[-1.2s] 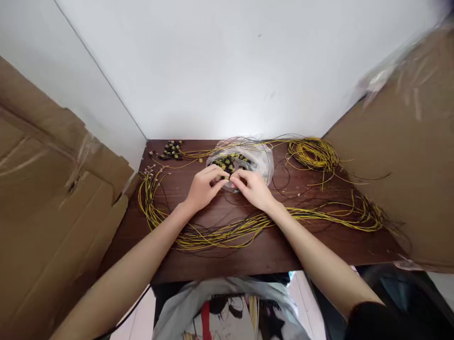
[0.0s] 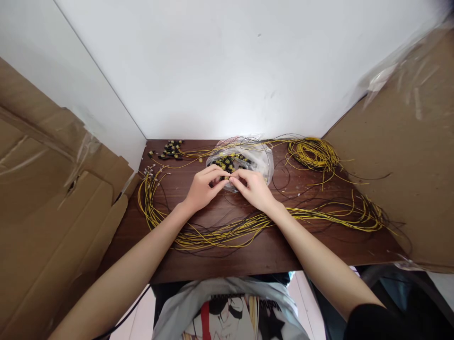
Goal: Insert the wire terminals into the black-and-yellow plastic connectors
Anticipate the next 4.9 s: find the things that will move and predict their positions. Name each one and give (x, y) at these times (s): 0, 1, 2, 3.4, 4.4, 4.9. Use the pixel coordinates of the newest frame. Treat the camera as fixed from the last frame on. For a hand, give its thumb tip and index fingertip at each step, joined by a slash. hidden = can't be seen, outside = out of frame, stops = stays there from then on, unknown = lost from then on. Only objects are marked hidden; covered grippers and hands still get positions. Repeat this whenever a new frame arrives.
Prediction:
left hand: (228, 181)/(232, 178) (227, 181)/(230, 176) (227, 182)/(230, 178) (232, 191)/(240, 179) (233, 188)/(237, 174) (228, 179)/(237, 175)

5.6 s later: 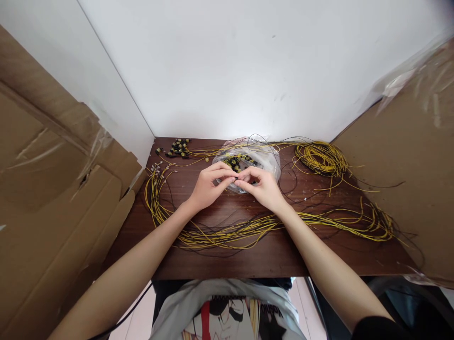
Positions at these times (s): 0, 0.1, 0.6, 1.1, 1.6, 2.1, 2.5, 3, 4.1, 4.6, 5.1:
left hand: (234, 179)/(241, 178) (234, 179)/(241, 178) (234, 179)/(240, 178) (234, 181)/(239, 179) (233, 179)/(240, 179) (240, 188)/(243, 174) (238, 187)/(244, 173) (235, 183)/(243, 169) (235, 181)/(240, 180) (235, 181)/(240, 179) (238, 185)/(238, 176)
right hand: (235, 182)/(236, 181) (235, 182)/(236, 180) (237, 181)/(241, 178) (237, 180)/(240, 179) (237, 182)/(241, 179) (238, 180)/(242, 177) (239, 177)/(242, 176) (242, 174)/(244, 173) (240, 175)/(244, 176) (240, 174)/(244, 174) (238, 176)/(240, 175)

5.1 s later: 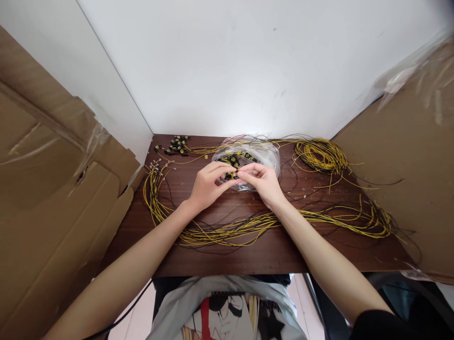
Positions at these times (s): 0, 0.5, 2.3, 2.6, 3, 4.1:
small black-and-yellow connector: (235, 175) (235, 176) (165, 144) (165, 145) (168, 145) hidden
yellow-and-black wire with terminal: (238, 172) (239, 172) (294, 132) (266, 137) (248, 137) hidden
left hand: (238, 182)/(237, 173) (236, 182)/(240, 174) (167, 144)/(165, 142) (168, 146)/(167, 142) (166, 146)/(168, 142) (169, 161)/(172, 162)
right hand: (237, 173)/(240, 172) (238, 174)/(239, 173) (388, 125)/(392, 125) (341, 135)/(343, 134) (294, 141)/(296, 130) (243, 180)/(239, 182)

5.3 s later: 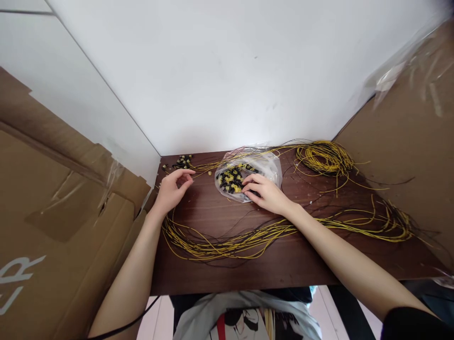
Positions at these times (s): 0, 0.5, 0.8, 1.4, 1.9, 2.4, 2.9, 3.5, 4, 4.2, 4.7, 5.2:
yellow-and-black wire with terminal: hidden (207, 212) (231, 202) (248, 181) (234, 196) (210, 219) (211, 214) (208, 216) (218, 212) (217, 216) (217, 214) (216, 205)
left hand: (192, 181)/(195, 174) (220, 192)/(217, 172) (232, 201)/(233, 182) (230, 196)/(234, 200) (232, 196)/(235, 202) (213, 177)/(216, 184) (211, 176)/(213, 182) (214, 188)/(215, 194) (221, 216)/(216, 217) (217, 221)/(214, 217) (216, 214)/(216, 217) (208, 190)/(206, 193)
right hand: (246, 193)/(242, 195) (242, 193)/(238, 194) (232, 203)/(233, 205) (266, 169)/(266, 173) (241, 197)/(238, 185) (222, 232)/(212, 224) (220, 235)/(208, 228) (221, 234)/(214, 232) (222, 230)/(214, 227) (224, 229)/(214, 226) (223, 228)/(214, 226) (226, 223)/(219, 226)

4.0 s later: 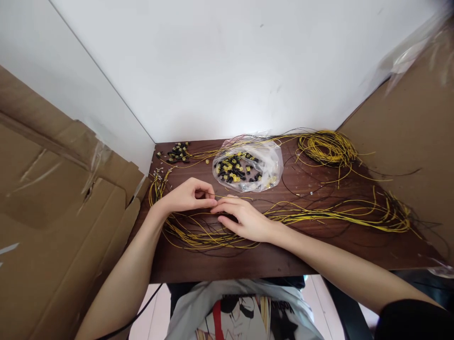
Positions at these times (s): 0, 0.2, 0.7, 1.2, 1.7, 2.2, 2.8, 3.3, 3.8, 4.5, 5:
yellow-and-black wire with terminal: (215, 201) (213, 205) (214, 203) (213, 194) (216, 192) (220, 195) (225, 204) (219, 193) (220, 213) (220, 191) (215, 194)
left hand: (218, 204)/(212, 206) (214, 210)/(210, 207) (213, 203)/(213, 206) (204, 177)/(203, 181) (200, 164)/(196, 165) (203, 170)/(202, 170) (201, 185)/(199, 195) (215, 186)/(217, 185) (207, 199)/(208, 168) (197, 168)/(209, 179) (200, 174)/(206, 180)
right hand: (219, 219)/(211, 216) (220, 218)/(211, 215) (220, 217)/(211, 216) (224, 212)/(216, 215) (225, 210)/(218, 214) (242, 212)/(234, 203) (271, 235)/(264, 218) (225, 202)/(222, 195) (229, 193)/(225, 196) (224, 205)/(219, 205) (239, 197)/(231, 193)

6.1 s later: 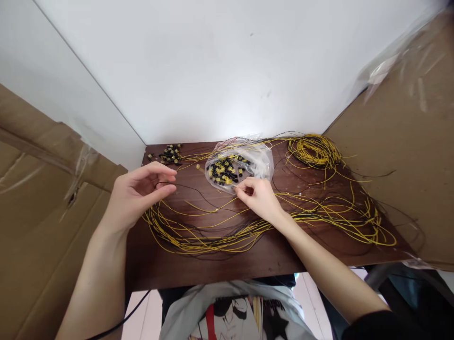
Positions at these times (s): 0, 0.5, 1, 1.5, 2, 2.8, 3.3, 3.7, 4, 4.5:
yellow-and-black wire with terminal: (223, 191) (223, 202) (234, 190) (241, 179) (242, 169) (289, 206) (284, 198) (272, 186) (258, 174) (263, 144)
left hand: (176, 188)/(175, 176) (193, 212)/(197, 212) (229, 189)/(232, 191) (203, 161)/(209, 162) (177, 137)/(177, 138) (289, 207)/(280, 209) (268, 188)/(262, 191) (237, 168)/(235, 173) (229, 144)/(228, 150) (244, 143)/(242, 144)
right hand: (238, 190)/(237, 197) (234, 186)/(231, 189) (237, 191)/(234, 193) (273, 202)/(268, 204) (291, 208)/(286, 209) (290, 209)/(286, 214) (305, 212)/(296, 210) (314, 211)/(305, 207) (292, 227)/(286, 196) (281, 230)/(271, 202)

